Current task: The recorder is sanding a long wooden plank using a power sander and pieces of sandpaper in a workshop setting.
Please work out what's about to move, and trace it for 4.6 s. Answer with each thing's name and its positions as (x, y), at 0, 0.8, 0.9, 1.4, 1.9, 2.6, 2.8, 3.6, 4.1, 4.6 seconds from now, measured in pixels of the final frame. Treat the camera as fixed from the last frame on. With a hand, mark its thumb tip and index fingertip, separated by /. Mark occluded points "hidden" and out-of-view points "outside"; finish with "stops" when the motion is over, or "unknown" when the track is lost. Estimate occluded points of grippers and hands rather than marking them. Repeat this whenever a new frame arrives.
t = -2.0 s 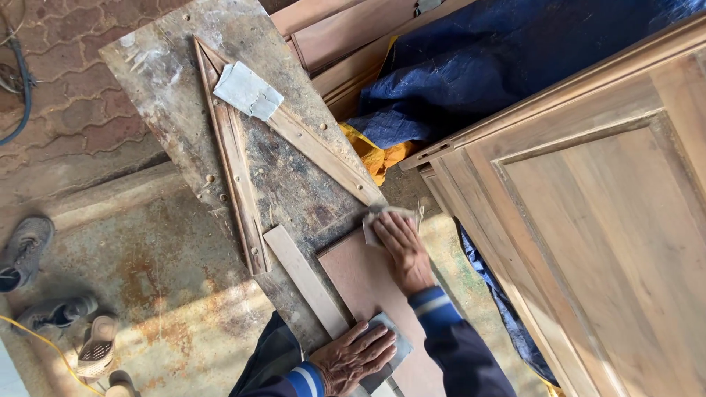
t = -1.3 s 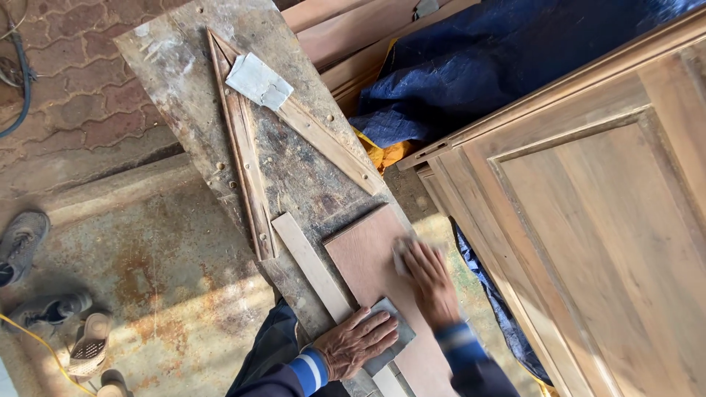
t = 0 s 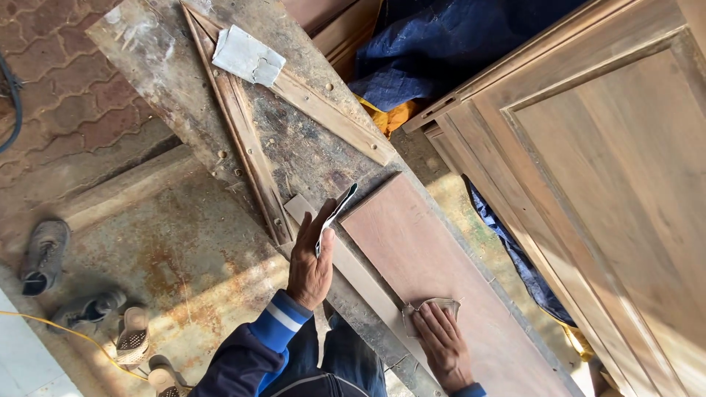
long reddish wooden plank: (450, 287) (488, 323) (494, 333) (496, 345) (499, 344) (529, 381) (538, 388) (484, 355) (499, 359) (501, 369)
light blue-grey sandpaper sheet: (335, 215) (355, 210) (387, 208) (403, 212) (402, 213) (401, 221) (398, 221) (436, 285) (509, 362) (522, 374)
dark brown folded sandpaper: (430, 315) (373, 252) (377, 251) (361, 261) (366, 279) (374, 291) (437, 370) outside stops
left hand: (329, 230)/(332, 202) (349, 224)/(355, 196) (377, 223)/(387, 198) (386, 230)/(405, 209) (389, 230)/(408, 209) (385, 235)/(409, 214) (380, 238)/(411, 215) (437, 277)/(438, 288) (495, 366)/(512, 343) (510, 377)/(525, 355)
right hand: (416, 326)/(411, 306) (357, 273)/(357, 248) (349, 276)/(350, 250) (324, 276)/(330, 253) (344, 295)/(349, 271) (360, 318)/(368, 289) (421, 379)/(427, 353) outside outside outside

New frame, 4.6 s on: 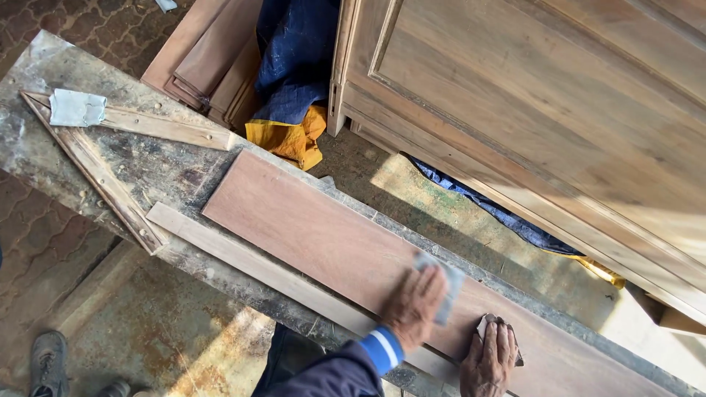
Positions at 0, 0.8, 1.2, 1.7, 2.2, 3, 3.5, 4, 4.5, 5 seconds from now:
long reddish wooden plank: (447, 300) (442, 303) (439, 302) (449, 316) (436, 313) (436, 307) (458, 319) (449, 310) stops
light blue-grey sandpaper sheet: (437, 287) (271, 195) (272, 197) (268, 197) (409, 268) (470, 299) (360, 242) stops
dark brown folded sandpaper: (499, 339) (478, 299) (388, 260) (413, 274) (579, 372) (578, 372) (510, 314) (492, 309) (481, 297) (548, 341)
left hand: (428, 294)/(432, 266) (286, 217)/(281, 188) (287, 217)/(280, 188) (290, 218)/(282, 189) (397, 290)/(421, 260) (463, 318)/(485, 292) (349, 270)/(373, 235) stops
right hand: (478, 335)/(492, 323) (459, 303)/(467, 284) (394, 280)/(394, 251) (407, 283)/(414, 263) (560, 363)/(575, 351) (554, 361)/(571, 353) (496, 311)/(504, 298) (476, 307)/(487, 292) (465, 296)/(475, 281) (519, 323)/(535, 314)

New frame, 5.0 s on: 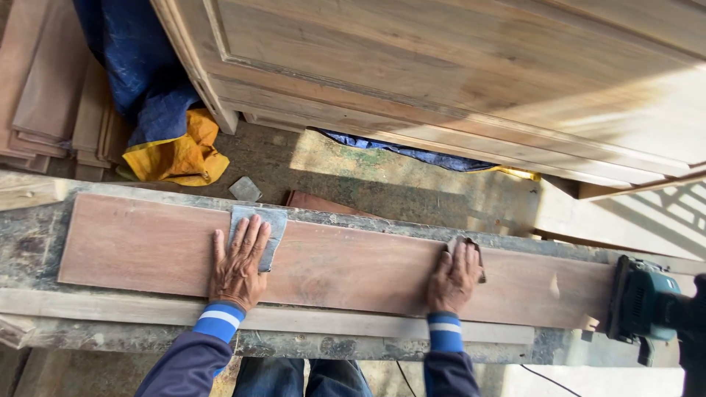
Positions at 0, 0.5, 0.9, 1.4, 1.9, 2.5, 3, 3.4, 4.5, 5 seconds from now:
long reddish wooden plank: (359, 268) (363, 268) (369, 281) (377, 270) (383, 266) (380, 286) (356, 278) (340, 269) (378, 258) (334, 254)
light blue-grey sandpaper sheet: (257, 236) (260, 233) (257, 234) (535, 279) (355, 261) (275, 261) (279, 258) (280, 255) (422, 278) (197, 278)
dark brown folded sandpaper: (464, 258) (498, 264) (392, 258) (575, 298) (567, 292) (431, 312) (365, 297) (409, 295) (514, 301) (430, 288)
left hand: (264, 268)/(267, 225) (269, 265)/(270, 223) (266, 262)/(268, 223) (516, 291)/(537, 269) (373, 272)/(363, 251) (301, 275)/(278, 247) (301, 274)/(279, 247) (302, 274)/(280, 245) (415, 308)/(420, 274) (231, 283)/(209, 264)
right hand: (437, 252)/(448, 238) (452, 254)/(460, 242) (384, 266)/(394, 246) (554, 296)/(565, 281) (547, 292)/(557, 282) (432, 327)/(430, 305) (367, 322)/(353, 302) (403, 317)/(391, 298) (505, 310)/(510, 295) unknown

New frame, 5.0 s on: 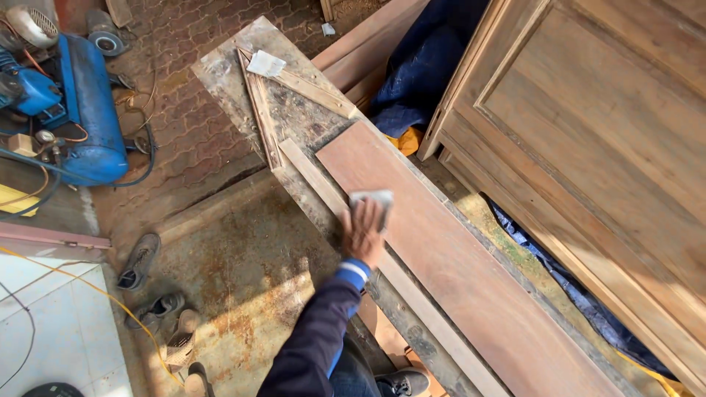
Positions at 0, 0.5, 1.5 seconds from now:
long reddish wooden plank: (465, 276) (430, 241) (452, 246)
light blue-grey sandpaper sheet: (371, 210) (365, 168) (273, 80)
dark brown folded sandpaper: (531, 377) (455, 298) (318, 180)
left hand: (383, 232)/(386, 207) (353, 183)/(368, 161) (285, 119)/(286, 88)

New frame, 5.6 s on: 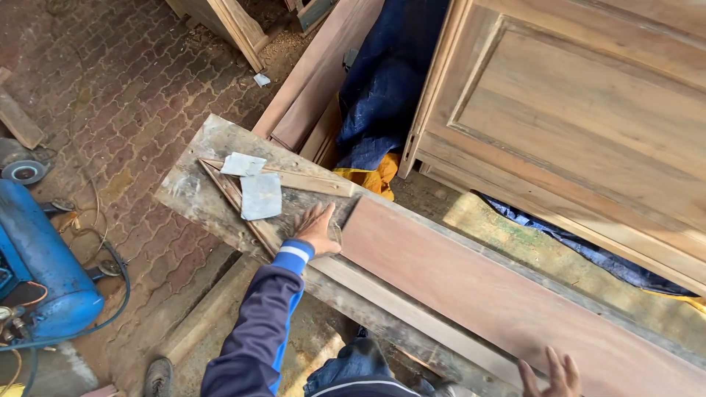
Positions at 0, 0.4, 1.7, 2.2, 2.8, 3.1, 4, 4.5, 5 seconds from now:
long reddish wooden plank: (513, 309) (479, 292) (486, 300) (437, 277) (516, 306) (528, 331) (453, 314) (462, 325) (540, 356)
dark brown folded sandpaper: (327, 228) (340, 254) hidden hidden (536, 348) (597, 361) (314, 223) (324, 232) (422, 268)
left hand: (342, 241)/(332, 201) (351, 248)/(347, 234) (361, 214)/(349, 209) (370, 214)/(357, 211) (353, 178)/(360, 187) (320, 212)/(320, 208) (324, 242)/(327, 233) (326, 246)/(332, 240) (319, 241)/(325, 233)
right hand: (521, 364)/(539, 351) (378, 301)/(385, 264) unknown

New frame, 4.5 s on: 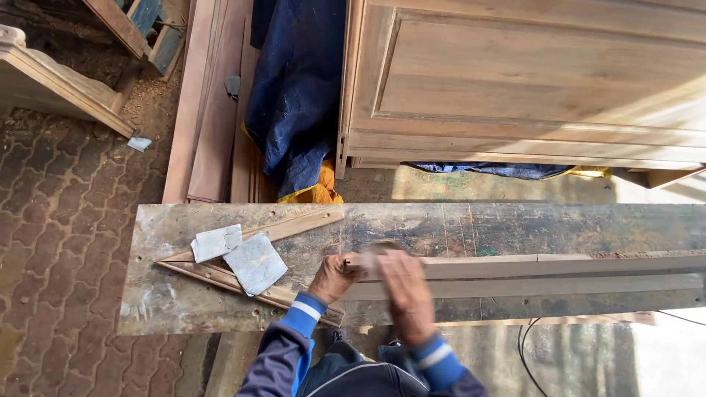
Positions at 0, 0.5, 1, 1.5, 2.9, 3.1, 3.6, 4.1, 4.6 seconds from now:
long reddish wooden plank: (535, 269) (592, 260) (623, 269) (621, 266) (525, 261) (532, 263) (604, 272) (646, 271) (647, 270)
dark brown folded sandpaper: (381, 259) (481, 244) (540, 243) (629, 248) (370, 258) (393, 262) (484, 259) (551, 251) (683, 259)
left hand: (363, 272)/(364, 263) (359, 271)/(357, 260) (348, 251)/(350, 258) (339, 250)/(344, 259) (355, 253)/(353, 235) (356, 259)/(357, 241) (368, 278)/(359, 266) (483, 284)/(473, 236) (527, 273)/(506, 266)
right hand: (403, 279)/(388, 256) (485, 266)/(481, 246) (544, 262)/(539, 243) (611, 260)/(608, 243) (384, 283)/(367, 259) (412, 281)/(395, 260) (492, 283)/(485, 260) (550, 273)/(543, 251) (664, 272)/(671, 257)

